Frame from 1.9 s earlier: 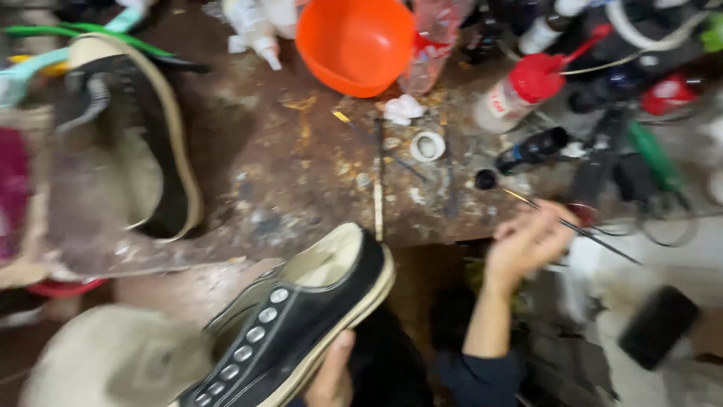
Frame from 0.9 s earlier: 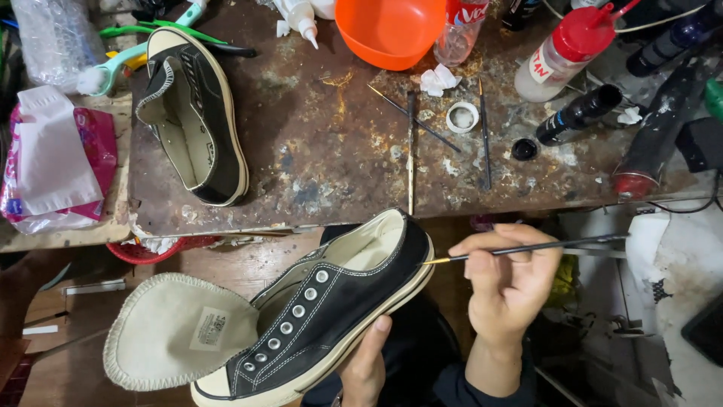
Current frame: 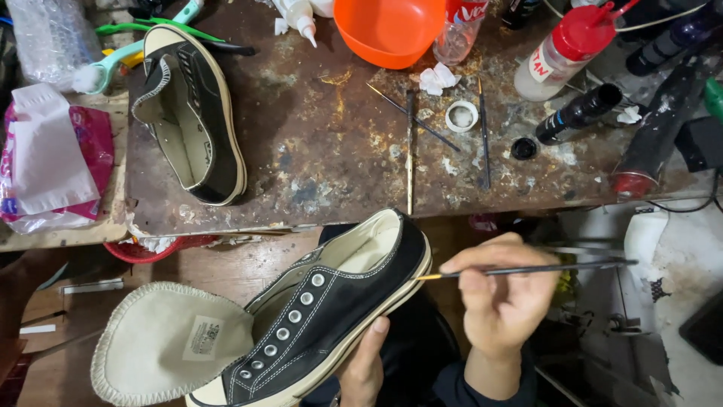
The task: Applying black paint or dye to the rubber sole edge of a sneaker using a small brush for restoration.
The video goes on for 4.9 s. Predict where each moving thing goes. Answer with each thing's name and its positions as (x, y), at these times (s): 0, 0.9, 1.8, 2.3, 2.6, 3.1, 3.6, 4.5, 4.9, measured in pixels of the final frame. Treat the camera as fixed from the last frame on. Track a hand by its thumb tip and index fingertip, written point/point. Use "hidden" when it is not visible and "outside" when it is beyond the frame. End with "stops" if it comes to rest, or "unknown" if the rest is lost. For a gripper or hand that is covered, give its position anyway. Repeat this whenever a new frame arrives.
black low-top canvas sneaker: (314, 317) (312, 319) (314, 319) (312, 317) (313, 320) (313, 320) (308, 309) (296, 311) (287, 326)
thin black-handled detail brush: (523, 269) (521, 262) (554, 268) (534, 332) (542, 291) (542, 314) (578, 256) (432, 177) (432, 177)
left hand: (382, 316)/(360, 290) (382, 319)/(357, 291) (385, 322)/(363, 296) (383, 322)/(366, 302) (384, 324)/(369, 307) (384, 323)/(363, 296) (363, 319)/(367, 318) (346, 330)/(358, 316) (363, 323)/(340, 297)
right hand: (465, 265)/(479, 257) (462, 256)/(461, 257) (479, 255)/(488, 251) (450, 290)/(464, 284) (469, 266)/(486, 261) (469, 284)/(497, 275) (544, 233)/(544, 227) (461, 160)/(412, 148) (418, 143)/(399, 145)

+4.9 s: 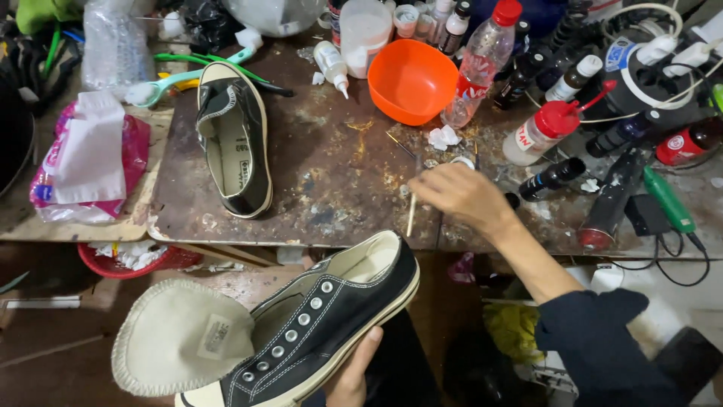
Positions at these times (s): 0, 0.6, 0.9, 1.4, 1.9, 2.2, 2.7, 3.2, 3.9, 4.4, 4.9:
black low-top canvas sneaker: (310, 326) (312, 331) (316, 330) (314, 332) (314, 334) (315, 335) (318, 335) (315, 337) (321, 337) (311, 334) (314, 331)
flat brush with pale wooden handle: (415, 192) (515, 273) (519, 271) (518, 314) (542, 313) (540, 334) (477, 355) (467, 358) (523, 358) (541, 345) (513, 352)
left hand: (378, 329)/(359, 303) (380, 329)/(357, 298) (382, 332)/(361, 303) (379, 336)/(367, 314) (370, 346)/(383, 328) (361, 350)/(384, 332) (373, 349)/(383, 328) (363, 353)/(384, 333) (360, 355)/(387, 335) (374, 339)/(353, 314) (379, 337)/(355, 310)
right hand: (428, 184)/(414, 183) (502, 269)/(480, 274) (500, 267)/(481, 269) (489, 303)/(467, 299) (497, 302)/(476, 293) (491, 315)/(470, 302) (458, 357)/(446, 332) (455, 359)/(444, 335) (492, 339)/(476, 320) (507, 330)/(488, 310) (485, 345)/(465, 321)

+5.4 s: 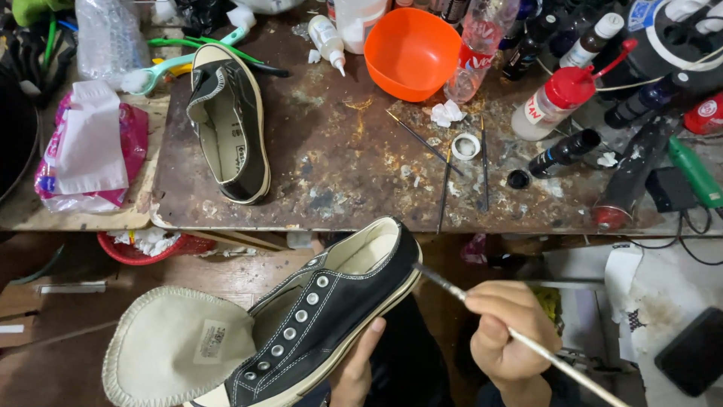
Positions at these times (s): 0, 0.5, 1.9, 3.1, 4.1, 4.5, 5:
black low-top canvas sneaker: (311, 320) (313, 323) (368, 335) (393, 321) (364, 304) (372, 294) (385, 278)
flat brush with pale wooden handle: (520, 337) (471, 353) (515, 324) (522, 299) (524, 272) (585, 218) (600, 189)
left hand: (374, 329)/(375, 312) (385, 327)/(372, 295) (436, 356)/(422, 314) (358, 298)/(365, 316) (344, 279)/(349, 287) (347, 283)/(350, 289) (353, 277)/(354, 284)
right hand: (482, 330)/(466, 306) (461, 349)/(444, 323) (473, 367)/(526, 310) (469, 329)/(535, 276) (528, 272)/(527, 247) (573, 214)/(564, 209) (571, 181)/(565, 181)

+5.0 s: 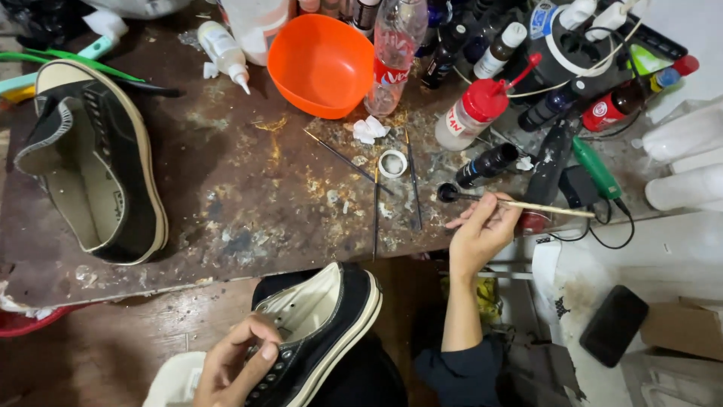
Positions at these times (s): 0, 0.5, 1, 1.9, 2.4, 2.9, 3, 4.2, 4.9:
black low-top canvas sneaker: (314, 337) (310, 336) (295, 350) (301, 348) stops
flat brush with pale wooden handle: (520, 205) (516, 201) (519, 331) (444, 366) (446, 354) (443, 352) (440, 359) (451, 356) (450, 357)
right hand: (492, 198)/(487, 197) (489, 195)/(484, 194) (481, 311)/(471, 307) (399, 345)/(393, 343) (404, 334)/(398, 330) (405, 333)/(397, 329) (402, 344)/(394, 341) (405, 331)/(399, 321) (403, 330)/(400, 316)

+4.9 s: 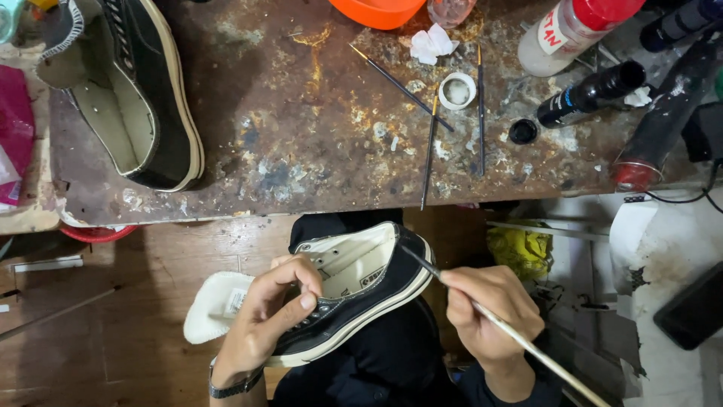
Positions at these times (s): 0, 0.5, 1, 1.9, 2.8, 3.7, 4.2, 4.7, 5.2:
flat brush with pale wooden handle: (506, 328) (505, 330) (500, 327) (508, 334) (497, 329) (506, 327) (505, 331) (507, 340) (520, 320)
right hand: (452, 290)/(448, 274) (450, 288)/(446, 275) (445, 279)/(440, 269) (446, 289)/(440, 278) (446, 285)/(437, 283) (447, 278)/(441, 277) (442, 286)/(438, 287) (437, 295)/(430, 297) (446, 287)/(439, 288)

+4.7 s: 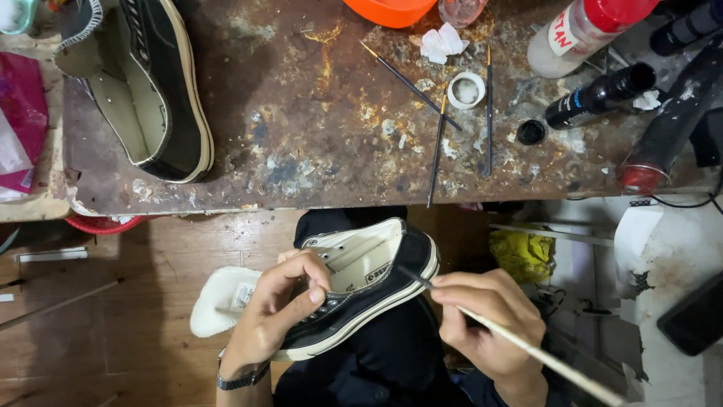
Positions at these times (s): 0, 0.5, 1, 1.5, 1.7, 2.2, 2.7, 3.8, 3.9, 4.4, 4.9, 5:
flat brush with pale wooden handle: (513, 337) (527, 317) (532, 316) (528, 330) (513, 331) (569, 323) (627, 177) (552, 313) (533, 317) (500, 308) (514, 306) (505, 304)
right hand: (444, 290)/(436, 293) (452, 283)/(446, 284) (454, 275)/(463, 266) (449, 283)/(456, 272) (438, 290)/(441, 281) (498, 276)/(479, 287) (601, 156)/(587, 152) (543, 301)/(512, 291) (504, 298)/(484, 292) (459, 284)/(442, 284) (466, 278)/(450, 282) (460, 279)/(445, 279)

